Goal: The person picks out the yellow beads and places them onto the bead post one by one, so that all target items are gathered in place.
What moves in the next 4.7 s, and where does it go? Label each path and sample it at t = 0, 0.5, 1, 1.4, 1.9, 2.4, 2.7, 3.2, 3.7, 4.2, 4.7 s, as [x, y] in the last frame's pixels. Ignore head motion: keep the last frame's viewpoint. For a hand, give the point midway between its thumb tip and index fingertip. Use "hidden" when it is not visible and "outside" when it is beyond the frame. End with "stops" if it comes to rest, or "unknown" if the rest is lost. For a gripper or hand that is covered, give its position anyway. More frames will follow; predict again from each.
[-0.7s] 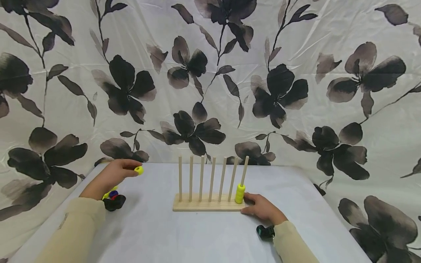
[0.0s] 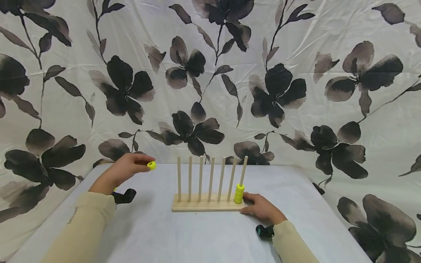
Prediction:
yellow bead: [151, 166] [162, 159] [172, 153] [184, 150] [197, 149] [208, 150] [215, 151] [232, 151] [242, 152] [245, 153] [248, 155]
left hand: [148, 163] [158, 157] [168, 151] [178, 149] [191, 148] [202, 150] [210, 149] [225, 150] [234, 151] [239, 153] [241, 153]

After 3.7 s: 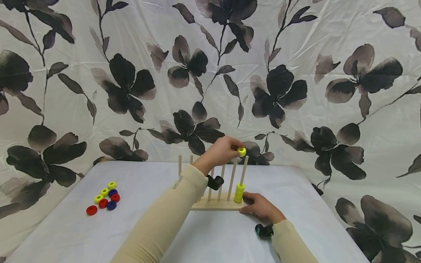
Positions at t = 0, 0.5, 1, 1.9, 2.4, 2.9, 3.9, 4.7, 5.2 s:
yellow bead: [242, 152] [246, 153] [248, 155] [242, 183] stops
left hand: [235, 150] [239, 152] [241, 153] [231, 149] [219, 146] [205, 144] [176, 145] [148, 153] [133, 159]

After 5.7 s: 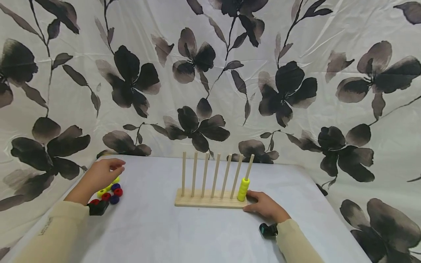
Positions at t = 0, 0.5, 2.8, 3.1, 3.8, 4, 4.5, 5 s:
yellow bead: [101, 193] [101, 193] hidden [100, 188] [110, 182] [115, 179] [125, 174] [139, 169]
left hand: [121, 166] [111, 173] unknown

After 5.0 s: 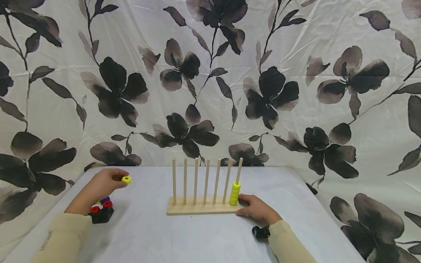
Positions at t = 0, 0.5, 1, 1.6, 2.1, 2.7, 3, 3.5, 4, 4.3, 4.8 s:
yellow bead: [126, 180] [138, 177] [146, 171] [155, 162] [166, 157] [185, 151] [194, 151] [211, 151] [220, 151] [225, 152] [232, 153]
left hand: [124, 180] [134, 176] [142, 170] [150, 162] [160, 156] [180, 150] [189, 150] [205, 151] [214, 151] [219, 151] [226, 153]

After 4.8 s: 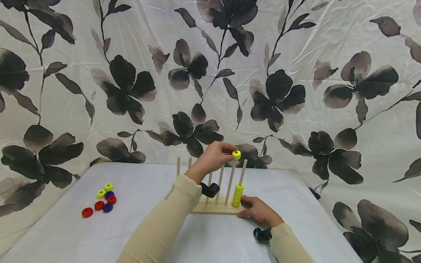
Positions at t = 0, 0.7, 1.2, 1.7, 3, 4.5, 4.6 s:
yellow bead: [236, 154] [244, 157] [246, 157] [240, 181] stops
left hand: [231, 153] [237, 155] [241, 156] [240, 157] [213, 147] [147, 159] [142, 162]

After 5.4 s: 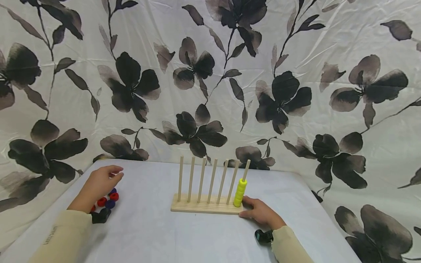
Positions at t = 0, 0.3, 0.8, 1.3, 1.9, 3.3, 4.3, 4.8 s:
yellow bead: [104, 191] [104, 191] [104, 191] hidden hidden [116, 182] [138, 176] [148, 170]
left hand: [119, 172] [113, 175] [106, 179] [102, 185] [103, 187] [113, 181] [136, 175] [145, 170]

